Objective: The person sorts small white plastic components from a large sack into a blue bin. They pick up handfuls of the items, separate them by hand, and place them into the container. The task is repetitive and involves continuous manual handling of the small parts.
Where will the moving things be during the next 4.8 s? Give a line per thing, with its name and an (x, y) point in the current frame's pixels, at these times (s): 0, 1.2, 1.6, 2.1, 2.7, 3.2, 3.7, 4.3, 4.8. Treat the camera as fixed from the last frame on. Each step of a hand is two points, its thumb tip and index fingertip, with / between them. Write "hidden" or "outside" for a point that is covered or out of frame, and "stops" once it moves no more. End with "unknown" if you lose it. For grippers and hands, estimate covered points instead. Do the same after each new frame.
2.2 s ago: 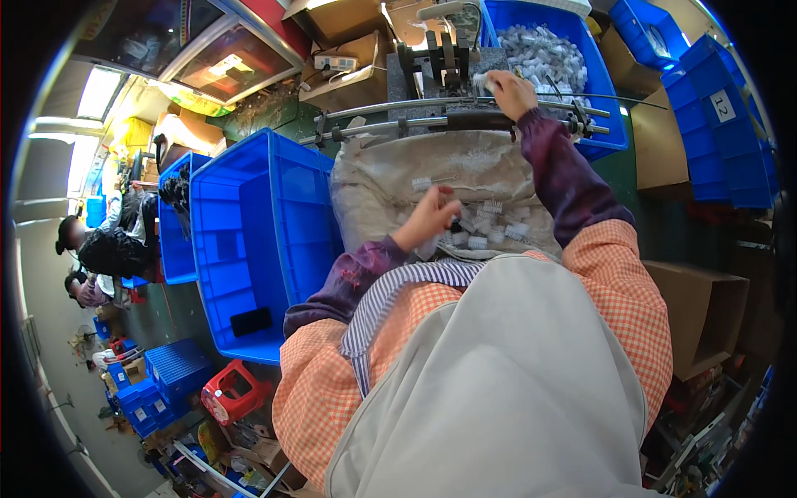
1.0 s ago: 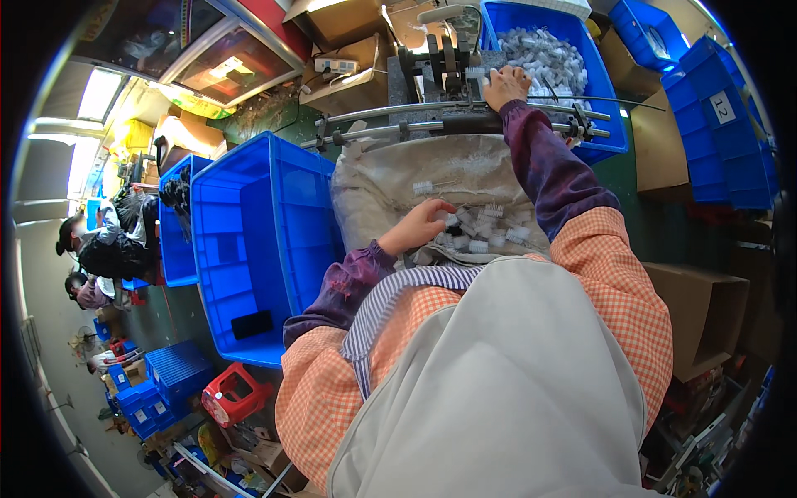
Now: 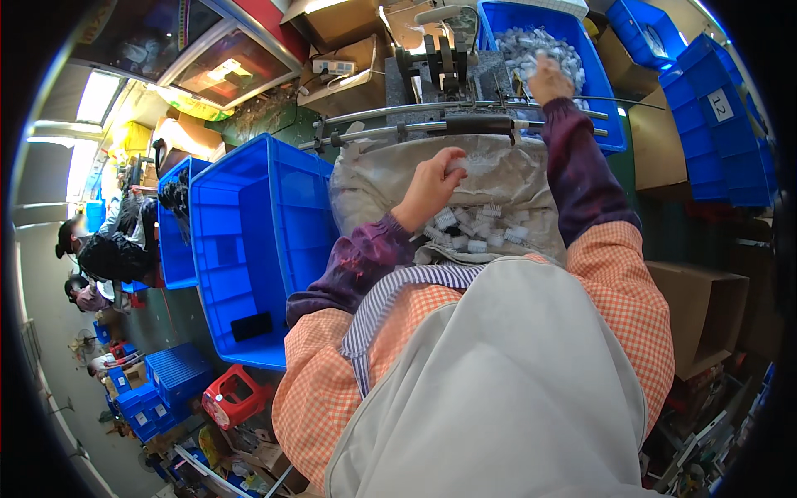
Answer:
small white plastic part: (458, 164) (471, 74) (475, 74) hidden hidden hidden hidden hidden hidden
small white plastic part: hidden hidden hidden hidden (461, 165) (481, 78) stops
left hand: (462, 172)/(461, 155) (435, 193)/(432, 191) (433, 197)/(432, 187) (440, 192)/(446, 179) (454, 168)/(452, 157) (456, 210)/(447, 191) (450, 235)/(450, 222) (439, 202)/(438, 187) (430, 188)/(430, 178)
right hand: (527, 71)/(528, 61) (478, 75)/(475, 69) (484, 81)/(490, 75) (461, 82)/(465, 77) (529, 64)/(531, 62) (486, 80)/(481, 76) (479, 75)/(475, 71) (476, 75)/(475, 71) (485, 78)/(488, 74)

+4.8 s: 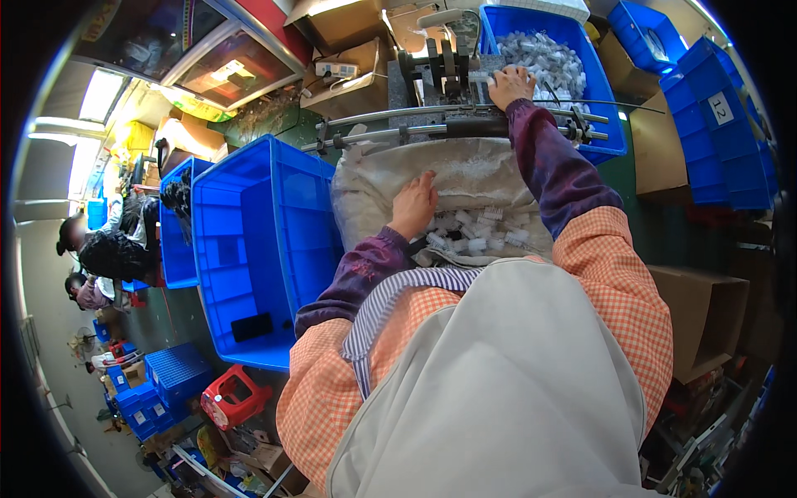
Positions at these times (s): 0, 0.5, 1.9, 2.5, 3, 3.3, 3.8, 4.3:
small white plastic part: hidden hidden hidden hidden hidden hidden (454, 157) (472, 130)
left hand: (433, 190)/(433, 180) (427, 179)/(432, 171) (438, 180)/(437, 165) (435, 184)/(438, 169) (441, 183)/(450, 169) (446, 179)/(454, 163) (452, 163)/(448, 151) (469, 143)/(460, 131)
right hand: (489, 81)/(493, 77) (462, 84)/(466, 79) (487, 81)/(487, 76) (483, 80)/(479, 74) (486, 83)/(494, 80) (461, 84)/(467, 80) (506, 77)/(506, 76) (482, 128)/(470, 119)

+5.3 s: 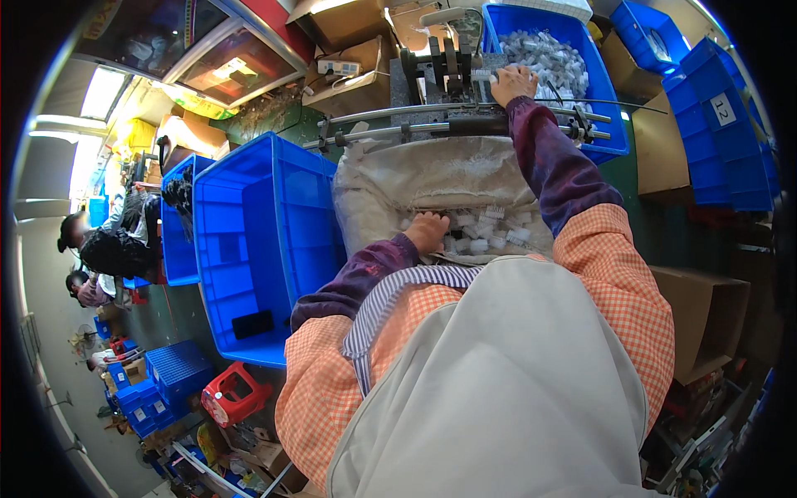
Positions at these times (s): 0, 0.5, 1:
left hand: (441, 245)/(440, 228) (437, 222)/(439, 218) (452, 211)/(457, 212)
right hand: (492, 78)/(497, 75) (464, 82)/(467, 78) (506, 77)/(505, 73)

